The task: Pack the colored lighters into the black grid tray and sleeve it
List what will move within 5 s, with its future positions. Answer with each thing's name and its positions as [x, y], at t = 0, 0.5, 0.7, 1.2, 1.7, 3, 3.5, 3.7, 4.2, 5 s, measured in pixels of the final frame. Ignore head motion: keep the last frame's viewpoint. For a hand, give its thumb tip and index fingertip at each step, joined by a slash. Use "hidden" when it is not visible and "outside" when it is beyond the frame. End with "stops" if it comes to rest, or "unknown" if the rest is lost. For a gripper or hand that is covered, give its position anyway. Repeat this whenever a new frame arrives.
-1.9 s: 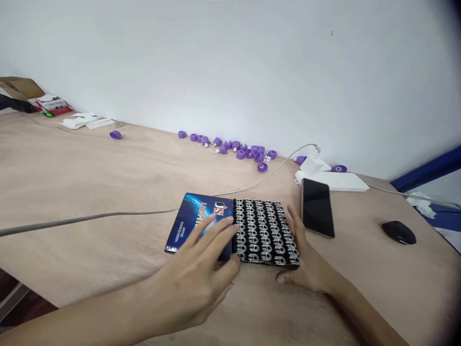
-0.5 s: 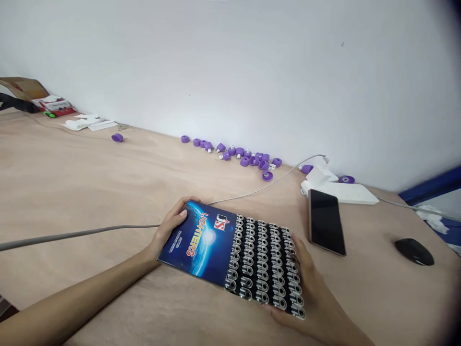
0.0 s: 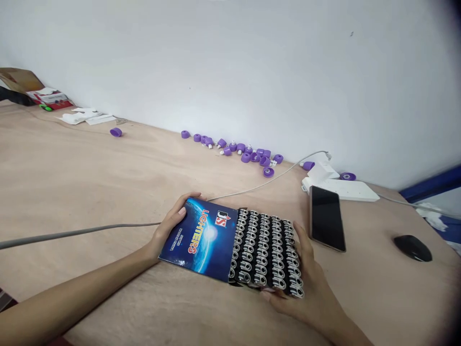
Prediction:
blue lighter box sleeve: [201, 238] [201, 239] [201, 239] [201, 240] [205, 250] [205, 254] stops
black grid tray of lighters: [265, 252] [267, 264] [268, 269] [266, 266] [260, 273] [251, 276] [252, 274] [253, 273] [250, 273] [246, 272]
left hand: [188, 206]/[199, 195] [188, 205]/[199, 196] [189, 206]/[200, 198] [190, 207]/[199, 199] [193, 210]/[206, 201] [192, 217]/[205, 203] [192, 217]/[203, 204] [189, 216]/[203, 202] [183, 219]/[198, 202] [188, 214]/[201, 200]

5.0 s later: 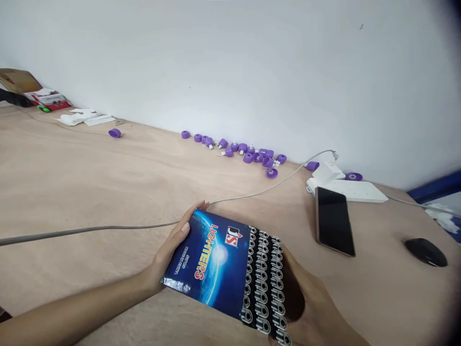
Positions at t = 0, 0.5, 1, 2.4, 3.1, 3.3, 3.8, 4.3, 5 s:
blue lighter box sleeve: [210, 261] [212, 264] [212, 264] [213, 259] [210, 259] [208, 257] [209, 258] [205, 253] [206, 255]
black grid tray of lighters: [251, 280] [253, 280] [252, 279] [246, 269] [244, 266] [244, 267] [242, 267] [243, 270] [242, 270]
left hand: [189, 219]/[203, 203] [190, 221]/[202, 203] [190, 220]/[206, 203] [213, 327]/[232, 315] outside [226, 332]/outside [203, 328]/outside [182, 211]/[202, 199] [194, 223]/[203, 202]
right hand: [265, 314]/[273, 233] [258, 310]/[269, 230] [270, 294]/[264, 241] [255, 296]/[260, 243] [250, 297]/[256, 240] [250, 299]/[256, 242] [248, 304]/[252, 244] [253, 291]/[251, 236] [253, 288]/[251, 241]

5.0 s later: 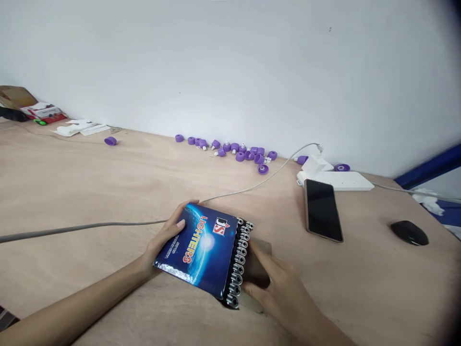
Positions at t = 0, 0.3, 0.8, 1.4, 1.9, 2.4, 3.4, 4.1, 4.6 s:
black grid tray of lighters: [236, 262] [236, 263] [234, 271] [235, 272] [234, 270] [235, 262] stops
left hand: [186, 218]/[196, 200] [187, 216]/[198, 199] [186, 216]/[196, 198] [184, 216]/[194, 199] [186, 217]/[197, 200] [187, 216]/[197, 197] [187, 231]/[206, 205] [177, 223]/[196, 200] [178, 220]/[194, 201]
right hand: [247, 278]/[243, 234] [240, 276]/[243, 224] [239, 277]/[246, 231] [242, 276]/[247, 231] [238, 271]/[239, 229] [240, 273]/[234, 226] [226, 311]/[240, 225] [239, 280]/[244, 232] [259, 270]/[258, 283]

